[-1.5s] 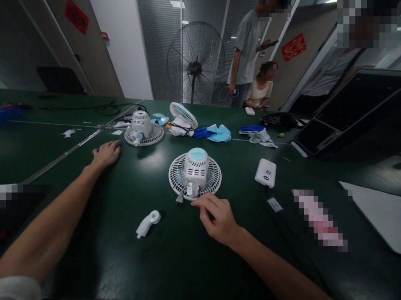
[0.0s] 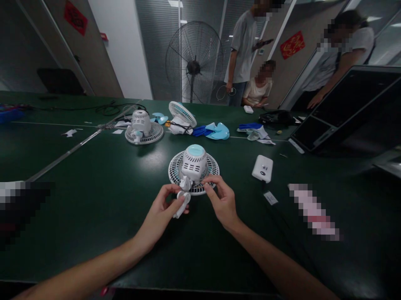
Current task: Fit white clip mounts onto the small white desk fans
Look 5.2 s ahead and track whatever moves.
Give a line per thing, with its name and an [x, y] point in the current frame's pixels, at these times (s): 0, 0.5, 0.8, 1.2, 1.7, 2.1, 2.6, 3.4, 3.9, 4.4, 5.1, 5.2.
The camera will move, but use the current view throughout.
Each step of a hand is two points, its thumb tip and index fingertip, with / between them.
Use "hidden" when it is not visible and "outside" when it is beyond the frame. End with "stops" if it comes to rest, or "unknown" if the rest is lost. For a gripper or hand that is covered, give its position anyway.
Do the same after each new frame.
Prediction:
white clip mount: [182, 204] [186, 192] [187, 188] [185, 183] [184, 181] [184, 182] [183, 177] [182, 176] [183, 176] [181, 176] stops
white screw knob: [207, 186] [201, 188] [200, 188] [202, 185] [200, 187] [195, 186] stops
left hand: [184, 196]/[182, 191] [186, 188]/[178, 184] [184, 196]/[181, 183] stops
right hand: [207, 186]/[204, 183] [203, 190]/[199, 187] [200, 190]/[197, 185] [201, 186]/[200, 180] [201, 188]/[196, 184] stops

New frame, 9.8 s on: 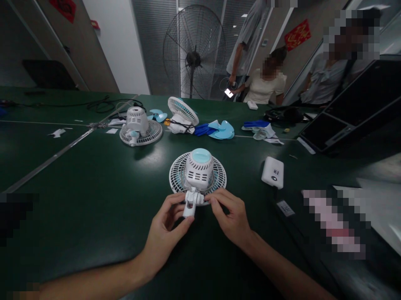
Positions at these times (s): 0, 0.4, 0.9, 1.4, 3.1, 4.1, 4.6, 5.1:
white desk fan with blue cap: [198, 173] [198, 173] [198, 173] [198, 173] [64, 141] [59, 143] stops
white clip mount: [190, 205] [189, 205] [190, 205] [190, 205] hidden [37, 157] stops
white desk fan with dark hole on top: [140, 127] [140, 127] [140, 127] [140, 127] [140, 127] [142, 127] [161, 153] [206, 197]
white clip mount: hidden hidden hidden hidden hidden [139, 149] [125, 170] [125, 170]
left hand: [191, 218]/[189, 200] [191, 217]/[188, 199] [191, 218]/[187, 199] [191, 218]/[185, 198] [100, 136]/[87, 130] [141, 135]/[138, 133] [161, 172]/[161, 171] [206, 245]/[208, 228]
right hand: [212, 202]/[203, 203] [211, 203]/[201, 202] [211, 205]/[200, 205] [212, 201]/[201, 197] [213, 205]/[202, 202] [212, 205]/[201, 204] [215, 199]/[205, 196] [231, 187]/[223, 186]

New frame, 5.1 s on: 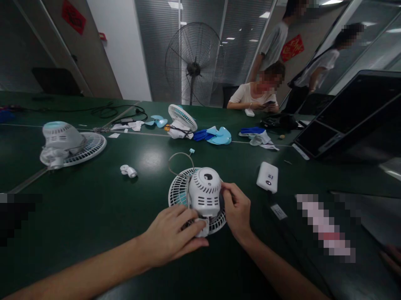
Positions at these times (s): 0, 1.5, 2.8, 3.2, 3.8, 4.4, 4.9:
white desk fan with dark hole on top: [200, 197] [193, 195] [193, 195] [192, 187] [191, 177] stops
white clip mount: [128, 172] [177, 226] [159, 240] [152, 216] [178, 210] [180, 208] [184, 203]
light blue screw knob: [192, 151] [181, 212] [193, 221] [190, 214] [195, 200] [200, 201] [204, 203]
left hand: [199, 243]/[202, 227] [185, 215]/[186, 214] [165, 244]/[154, 236] [159, 216]/[162, 198] [184, 216]/[176, 203] [180, 209]/[177, 199] [184, 210]/[180, 196]
right hand: [225, 190]/[217, 189] [217, 208]/[213, 193] [199, 233]/[191, 230] [194, 225]/[183, 218] [196, 207]/[187, 201] [197, 208]/[188, 202] [200, 204]/[201, 202]

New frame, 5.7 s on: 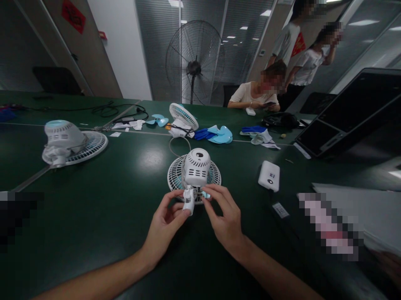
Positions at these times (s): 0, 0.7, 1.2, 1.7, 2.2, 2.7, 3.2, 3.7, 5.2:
light blue screw knob: [206, 195] [198, 194] [197, 196] [198, 198] stops
right hand: [208, 200]/[202, 191] [203, 202]/[197, 192] [204, 204]/[195, 191] [203, 203]/[196, 193] [202, 200]/[200, 203] [204, 203]/[197, 196] [203, 200]/[200, 205] [203, 202]/[199, 199] [203, 202]/[198, 200]

